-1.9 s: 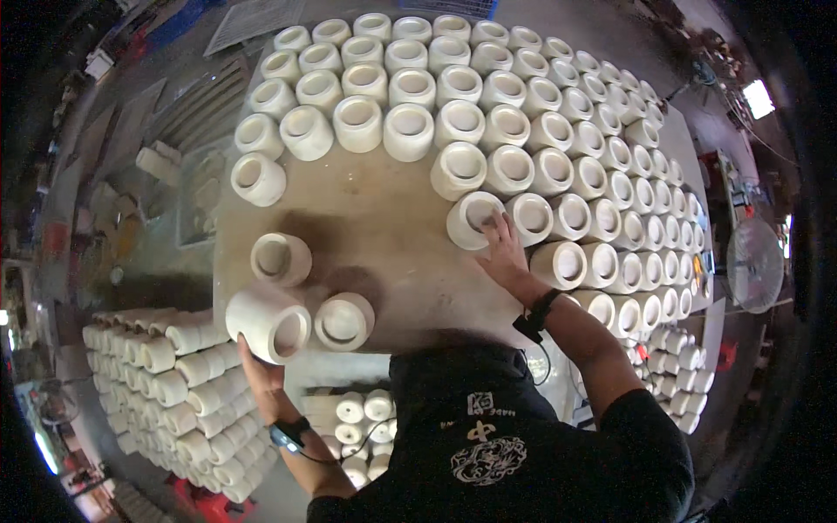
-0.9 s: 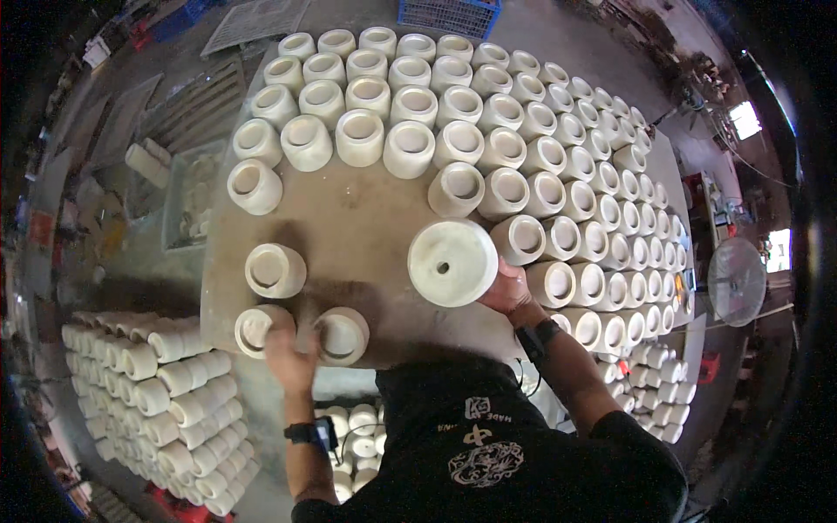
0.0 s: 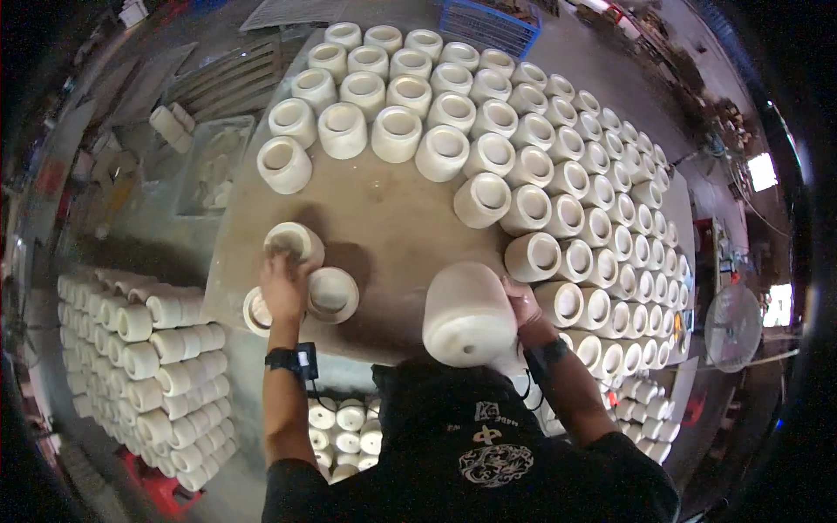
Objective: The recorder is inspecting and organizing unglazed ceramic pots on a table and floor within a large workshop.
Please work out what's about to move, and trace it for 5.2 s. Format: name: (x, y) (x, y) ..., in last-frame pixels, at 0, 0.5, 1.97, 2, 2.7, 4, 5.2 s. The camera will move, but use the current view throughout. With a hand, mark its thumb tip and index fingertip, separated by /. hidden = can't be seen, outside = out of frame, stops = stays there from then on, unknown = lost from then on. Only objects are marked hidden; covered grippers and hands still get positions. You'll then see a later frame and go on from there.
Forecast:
white ceramic pot: (468, 315) (423, 291) (379, 265) stops
white ceramic pot: (483, 199) (483, 199) (478, 199) (477, 201) (450, 315) (375, 321) (376, 322)
white ceramic pot: (532, 256) (532, 256) (532, 256) (532, 256) (532, 256) (532, 256) (465, 314)
left hand: (305, 266)/(293, 254) (345, 292)/(327, 273) (377, 301)/(357, 275) (377, 301)/(356, 274) (446, 344)/(432, 306) (363, 329)/(355, 322) (462, 342)/(440, 291)
right hand: (503, 281)/(476, 279) (464, 275)/(440, 279) (471, 230)/(479, 209) (471, 229)/(479, 209) (491, 300)/(458, 304) (467, 300)/(468, 287) (505, 280)/(470, 284)

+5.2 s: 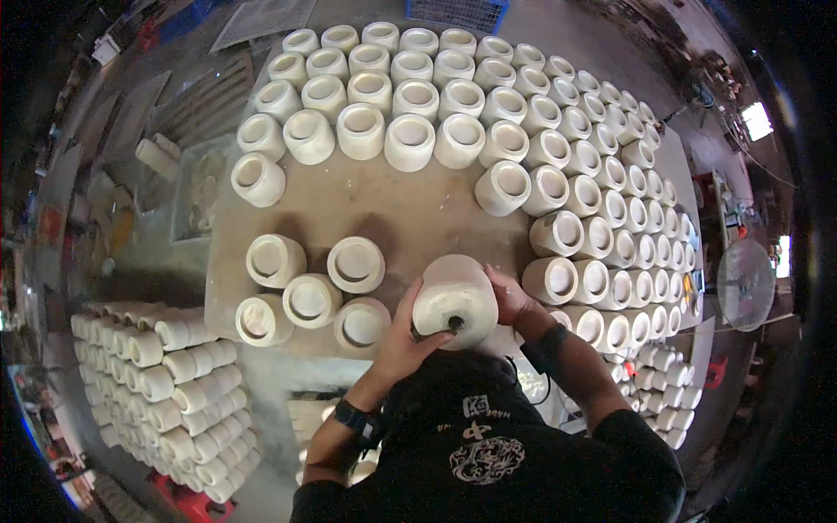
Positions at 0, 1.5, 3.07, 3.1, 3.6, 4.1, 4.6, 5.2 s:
white ceramic pot: (454, 302) (412, 285) stops
white ceramic pot: (549, 280) (541, 285) (480, 326) (481, 327) (453, 319) (455, 314) (461, 313) (461, 313)
white ceramic pot: (579, 326) (579, 326) (579, 326) (579, 326) (579, 326) (551, 325) (590, 319) (574, 333)
left hand: (447, 333)/(419, 283) (422, 310)/(418, 261) (468, 324)/(466, 284) (469, 329)/(468, 286) (458, 335)/(458, 287) (449, 342)/(470, 299) (522, 330)/(522, 288) (524, 335)/(522, 304)
right hand: (488, 264)/(455, 272) (552, 296)/(554, 262) (491, 365)/(514, 310) (491, 366)/(514, 313) (450, 336)/(460, 294) (526, 346)/(563, 308) (523, 360)/(596, 318) (524, 370)/(594, 329)

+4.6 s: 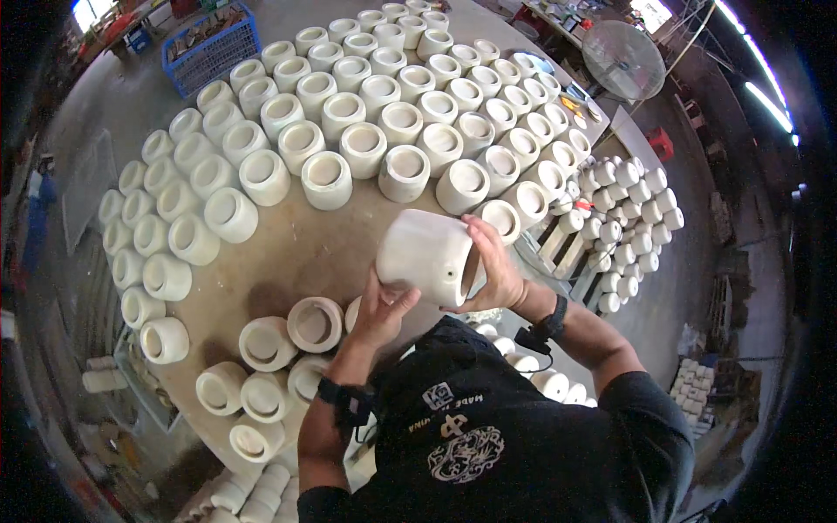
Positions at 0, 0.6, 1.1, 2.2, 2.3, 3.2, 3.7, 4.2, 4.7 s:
white ceramic pot: (256, 438) (256, 438) (256, 438) (256, 438) (256, 438) (256, 438) (256, 438) (256, 439) (267, 423)
white ceramic pot: (309, 380) (309, 380) (309, 380) (309, 380) (309, 380) (309, 380) (309, 380) (318, 382) (335, 356)
white ceramic pot: (315, 324) (315, 324) (315, 324) (315, 324) (315, 324) (315, 324) (315, 324) (319, 322) (340, 296)
white ceramic pot: (358, 315) (358, 315) (358, 315) (377, 311) (377, 316) (376, 333) stops
white ceramic pot: (426, 258) (438, 267) (453, 271) (459, 279) (464, 276) (466, 272) (476, 263) (476, 263) hidden
left hand: (418, 291)/(395, 253) (429, 290)/(408, 264) (435, 288)/(406, 271) (383, 333)/(365, 293) (384, 338)/(366, 297) (386, 359)/(350, 342) (282, 420)/(250, 426) (275, 400)/(266, 409) (280, 387)/(279, 390)
right hand: (452, 307)/(473, 225) (461, 313)/(481, 234) (476, 297)/(471, 229) (462, 298)/(452, 259) (468, 301)/(457, 257) (475, 287)/(465, 243) (419, 314)/(403, 284) (346, 367)/(341, 308) (365, 338)/(350, 308)

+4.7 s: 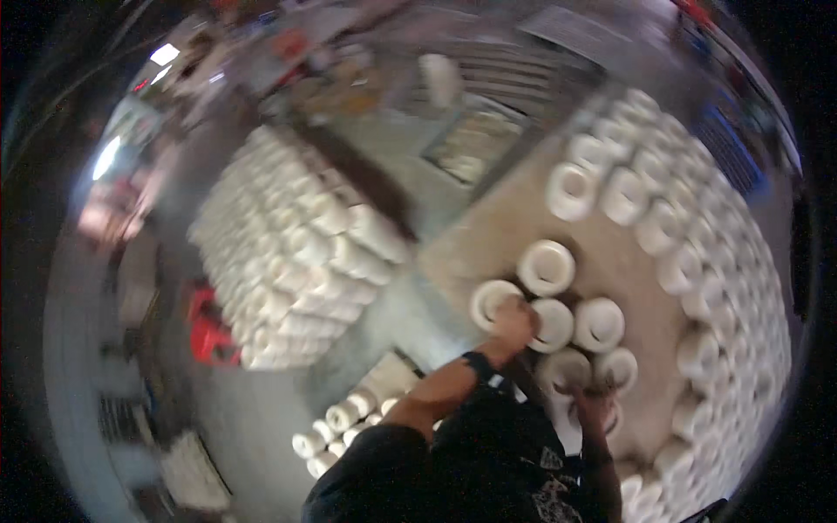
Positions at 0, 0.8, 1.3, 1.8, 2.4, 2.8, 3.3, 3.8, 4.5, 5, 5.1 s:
white ceramic pot: (494, 305) (411, 303) (355, 343) (354, 402) hidden hidden hidden hidden (335, 392) (327, 390) (325, 390)
white ceramic pot: (549, 324) (452, 323) (395, 338) (363, 364) (368, 377) (376, 375) (376, 369) (354, 377) (360, 359) (355, 361) (354, 362)
white ceramic pot: (565, 373) (554, 382) hidden hidden hidden hidden hidden (565, 388) (602, 423) (565, 420) (561, 418)
white ceramic pot: (615, 371) (613, 369) hidden hidden hidden hidden hidden (607, 357) (644, 378) (617, 374) (610, 367)
left hand: (532, 319)/(525, 315) (451, 316)/(444, 310) (384, 336)/(377, 336) (364, 364)/(366, 375) (365, 382)/(371, 392) (370, 382)/(375, 392) (373, 375)/(377, 382) (350, 390)/(351, 399) (350, 376)/(349, 381) (340, 372)/(338, 371) (338, 377)/(337, 375)
right hand: (572, 394)/(595, 376) (568, 363)/(585, 344) (555, 337)/(569, 320) (553, 316)/(564, 300) (561, 320)/(571, 304) (571, 328)/(581, 312) (574, 326)/(584, 311) (591, 388)/(604, 370) (615, 418)/(627, 394) (592, 431)/(623, 409) (591, 429)/(620, 405)

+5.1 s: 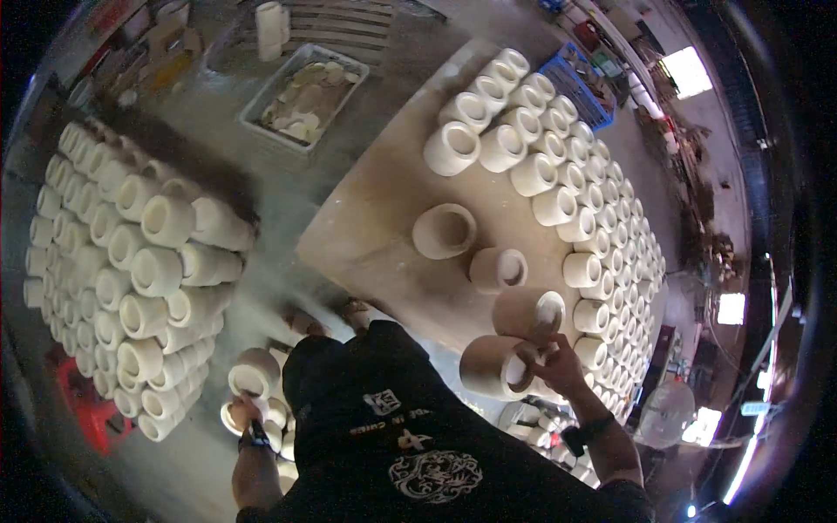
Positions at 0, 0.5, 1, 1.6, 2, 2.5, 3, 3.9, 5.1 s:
white ceramic pot: (238, 416) (234, 421) (217, 457) (217, 503) outside outside (164, 510) (119, 356) (107, 361)
white ceramic pot: (252, 375) (248, 379) (219, 416) (221, 462) (264, 490) (233, 494) (174, 481) (151, 386) (134, 389)
white ceramic pot: (498, 366) (467, 310) (176, 280) (68, 323) (78, 316) (110, 291) (93, 294) stops
white ceramic pot: (530, 314) (421, 244) (92, 278) (48, 334) (66, 337) (91, 310) (79, 321) stops
left hand: (243, 396)/(238, 393) (245, 395)/(241, 397) (223, 428)/(216, 430) (233, 484)/(239, 489) (275, 510)/(272, 517) (246, 518)/(241, 516) (180, 497)/(174, 494) (147, 377)/(144, 367) (203, 468)/(203, 468)
right hand: (527, 367)/(544, 340) (498, 294)/(489, 248) (150, 254)/(122, 225) (59, 305)/(50, 312) (73, 312)/(71, 316) (102, 282)/(88, 287) (148, 373)/(140, 366) (267, 409)/(267, 394) (96, 317)/(83, 307)

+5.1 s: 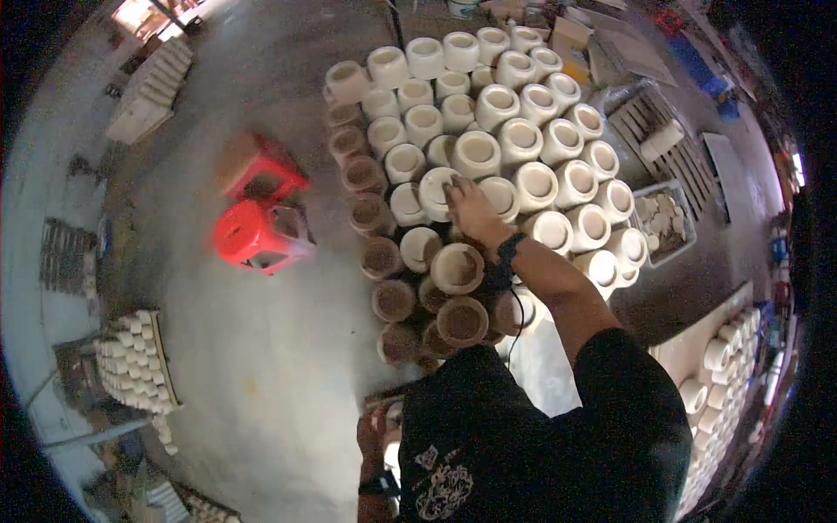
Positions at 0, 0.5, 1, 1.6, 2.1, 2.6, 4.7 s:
white ceramic pot: (693, 395) (693, 395) (693, 395) (693, 395) (693, 395) (693, 395) (662, 371)
white ceramic pot: (682, 434) (682, 434) (682, 434) (682, 434) (682, 434) (682, 434) (661, 401)
white ceramic pot: (441, 194) (447, 217) (447, 215) (447, 215) hidden hidden hidden
left hand: (385, 414)/(377, 410) (401, 449)/(396, 444) (375, 419)/(382, 413) (449, 339)/(444, 333) (498, 336)/(487, 331) (572, 319)/(565, 312) (647, 383)/(648, 379)
right hand: (454, 210)/(450, 186) (461, 229)/(451, 217) (486, 255)/(476, 239) (561, 387)/(563, 393) (581, 355)/(579, 354) (593, 404)/(584, 411) (652, 383)/(654, 374)

